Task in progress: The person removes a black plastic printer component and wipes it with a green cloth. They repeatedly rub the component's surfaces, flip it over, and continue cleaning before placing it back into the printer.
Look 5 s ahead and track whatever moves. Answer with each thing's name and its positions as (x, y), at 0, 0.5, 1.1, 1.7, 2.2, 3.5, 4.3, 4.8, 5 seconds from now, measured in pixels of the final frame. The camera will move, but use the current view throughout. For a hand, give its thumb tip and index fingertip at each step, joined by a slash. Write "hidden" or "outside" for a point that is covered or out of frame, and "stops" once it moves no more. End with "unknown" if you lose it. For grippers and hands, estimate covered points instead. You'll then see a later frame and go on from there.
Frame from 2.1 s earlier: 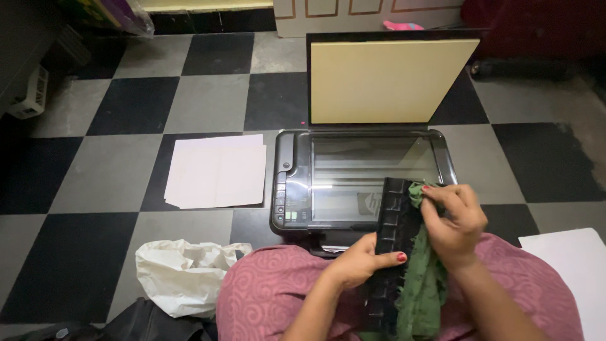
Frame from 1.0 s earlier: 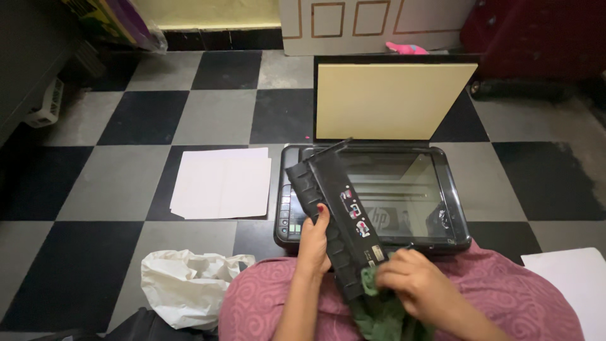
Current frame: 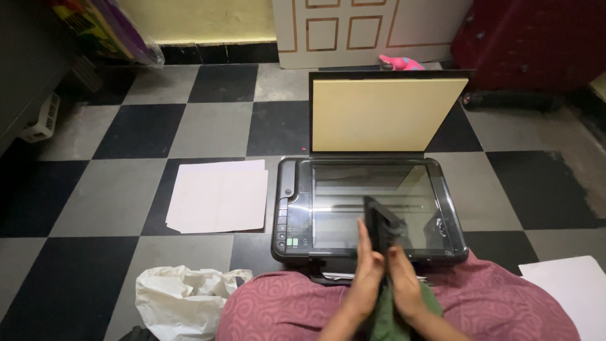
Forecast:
black plastic printer panel: (381, 256) (358, 259) (340, 273) (310, 275) (270, 266) (272, 258) (284, 256) (291, 255) (298, 262)
green cloth: (402, 308) (392, 303) outside outside outside (389, 318) outside (382, 325) (380, 331)
left hand: (380, 254)/(358, 219) (340, 231)/(375, 220) (322, 255)/(354, 238) (273, 269)/(313, 232) (264, 250)/(252, 227) (240, 252)/(253, 222) (261, 235)/(283, 226) (253, 238)/(290, 219) (259, 246)/(307, 224)
right hand: (396, 253)/(393, 236) outside/(319, 293) (329, 325)/(367, 256) outside/(375, 314) outside (400, 267)/(396, 243) (355, 330)/(339, 328) (340, 338)/(315, 316) outside/(301, 339)

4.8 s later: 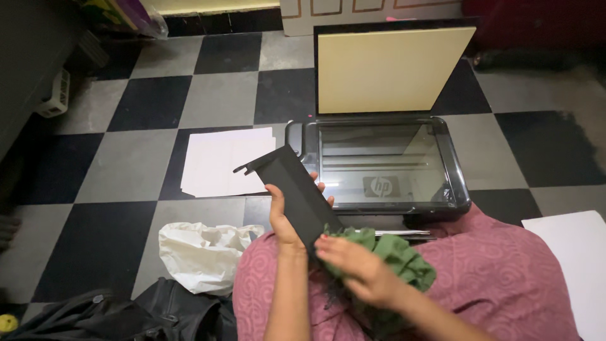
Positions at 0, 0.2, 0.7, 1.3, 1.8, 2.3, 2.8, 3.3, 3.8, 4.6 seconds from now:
black plastic printer panel: (300, 204) (307, 209) (388, 261) (373, 248) (404, 267) (406, 260) (348, 233) (372, 251) (328, 213) (354, 225)
green cloth: (386, 263) (384, 268) (416, 273) (395, 283) (417, 270) (421, 266) (389, 233) (404, 252) (396, 259) (385, 263)
left hand: (264, 188)/(299, 170) (270, 193)/(315, 175) (377, 212)/(410, 219) (363, 209)/(387, 207) (417, 280)/(417, 236) (410, 270)/(411, 225) (326, 201)/(348, 195) (356, 208)/(388, 205) (281, 192)/(327, 170) (357, 195)/(369, 183)
right hand: (347, 276)/(323, 256) (331, 304)/(311, 276) (404, 214)/(421, 179) (367, 237)/(375, 203) (407, 223)/(404, 189) (461, 192)/(429, 170) (360, 242)/(348, 213) (364, 242)/(367, 205) (340, 258)/(349, 218) (368, 242)/(371, 218)

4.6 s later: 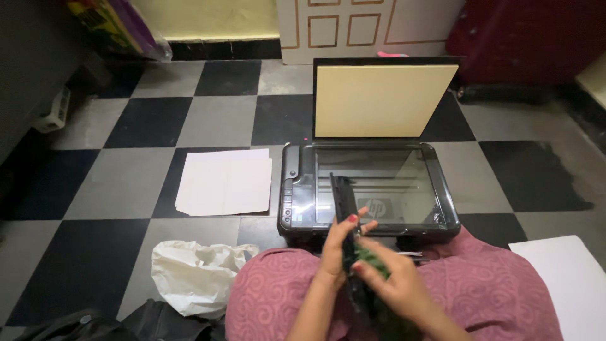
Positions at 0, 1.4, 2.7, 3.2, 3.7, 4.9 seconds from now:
black plastic printer panel: (350, 246) (361, 270) (371, 258) (388, 276) (386, 275) (381, 286)
green cloth: (381, 284) (394, 291) (400, 278) (418, 278) (420, 275) (418, 298)
left hand: (353, 217)/(364, 206) (362, 229)/(387, 236) (374, 241)/(385, 230) (391, 252)/(393, 249) (387, 252)/(391, 247) (390, 248)/(392, 241)
right hand: (365, 263)/(367, 239) (388, 246)/(391, 220) (399, 226)/(402, 204) (405, 221)/(401, 207) (418, 228)/(408, 209) (421, 208)/(425, 224)

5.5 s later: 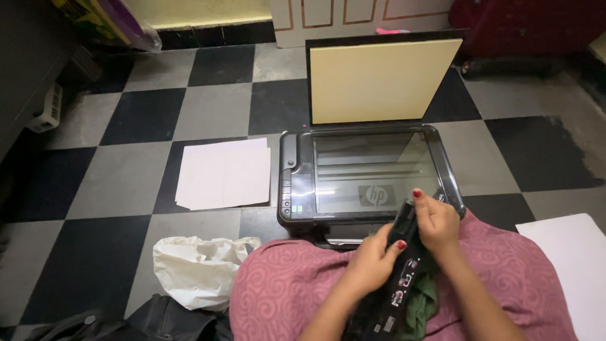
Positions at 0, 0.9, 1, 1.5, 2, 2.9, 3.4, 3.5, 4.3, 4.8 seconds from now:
black plastic printer panel: (393, 277) (393, 247) (387, 246) (382, 265) (398, 286) (367, 250) (360, 258) (340, 250) (381, 275) (315, 243)
green cloth: (422, 289) (424, 268) (425, 267) (430, 251) (436, 261) (400, 265) (424, 249) (419, 253) (412, 252) (349, 290)
left hand: (402, 242)/(398, 226) (386, 221)/(360, 189) (414, 242)/(372, 195) (401, 239)/(407, 225) (423, 263)/(432, 250) (358, 216)/(393, 211) (333, 205)/(376, 197) (306, 199)/(349, 185) (384, 232)/(394, 234) (283, 205)/(321, 188)
right hand: (417, 191)/(421, 212) (444, 182)/(438, 183) (451, 182)/(441, 180) (517, 186)/(480, 174) (498, 191)/(452, 203) (335, 297)/(327, 257) (480, 175)/(476, 181) (482, 172)/(476, 185) (409, 214)/(404, 191) (310, 333)/(289, 313)

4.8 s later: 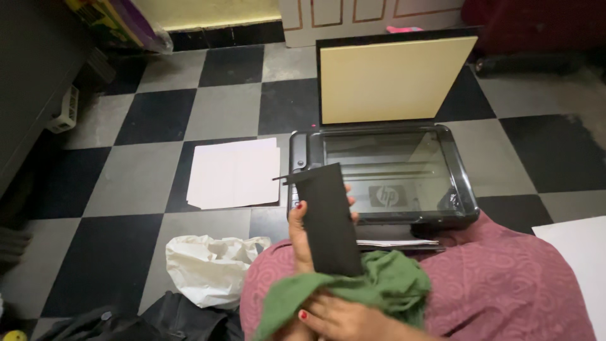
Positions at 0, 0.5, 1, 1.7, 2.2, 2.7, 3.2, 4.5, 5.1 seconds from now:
black plastic printer panel: (331, 242) (390, 262) (328, 231) (376, 249) (359, 240) (392, 228) (379, 222) (417, 255) (390, 234)
green cloth: (365, 289) (395, 264) (368, 286) (398, 268) (393, 295) (412, 266) (396, 256) (420, 289) (384, 292)
left hand: (300, 203)/(338, 186) (381, 227)/(403, 217) (299, 195)/(324, 182) (367, 212)/(387, 212) (343, 196)/(344, 187) (408, 236)/(375, 182) (343, 219)/(398, 202) (406, 230)/(436, 239) (350, 208)/(416, 220)
right hand: (326, 331)/(305, 310) (390, 240)/(391, 205) (328, 338)/(314, 294) (389, 245)/(390, 214) (380, 232)/(366, 225) (405, 241)/(404, 226) (367, 272)/(371, 228) (432, 213)/(450, 207) (381, 252)/(383, 241)

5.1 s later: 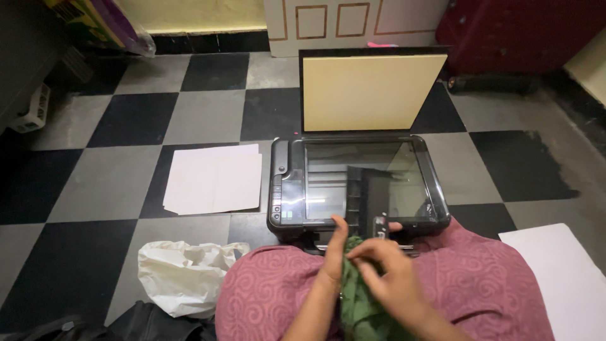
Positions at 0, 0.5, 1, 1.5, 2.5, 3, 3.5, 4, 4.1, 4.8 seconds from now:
black plastic printer panel: (367, 242) (369, 247) (320, 222) (308, 218) (382, 257) (338, 235) (319, 215) (322, 216) (324, 212) (308, 207)
green cloth: (362, 298) (388, 284) (380, 297) (367, 304) (392, 299) (377, 307) (374, 319) (375, 316) (376, 315) (382, 297)
left hand: (330, 216)/(392, 228) (346, 222)/(388, 231) (281, 210)/(330, 190) (270, 208)/(326, 196) (393, 259)/(390, 224) (334, 215)/(329, 199) (312, 206)/(316, 201) (320, 206)/(319, 205) (322, 206)/(321, 203) (300, 199)/(300, 193)
right hand: (359, 259)/(361, 249) (398, 225)/(399, 204) (337, 286)/(344, 238) (332, 293)/(330, 243) (425, 196)/(416, 201) (349, 253)/(346, 210) (353, 242)/(361, 250) (345, 279)/(359, 273) (347, 280)/(361, 274) (383, 243)/(385, 230)

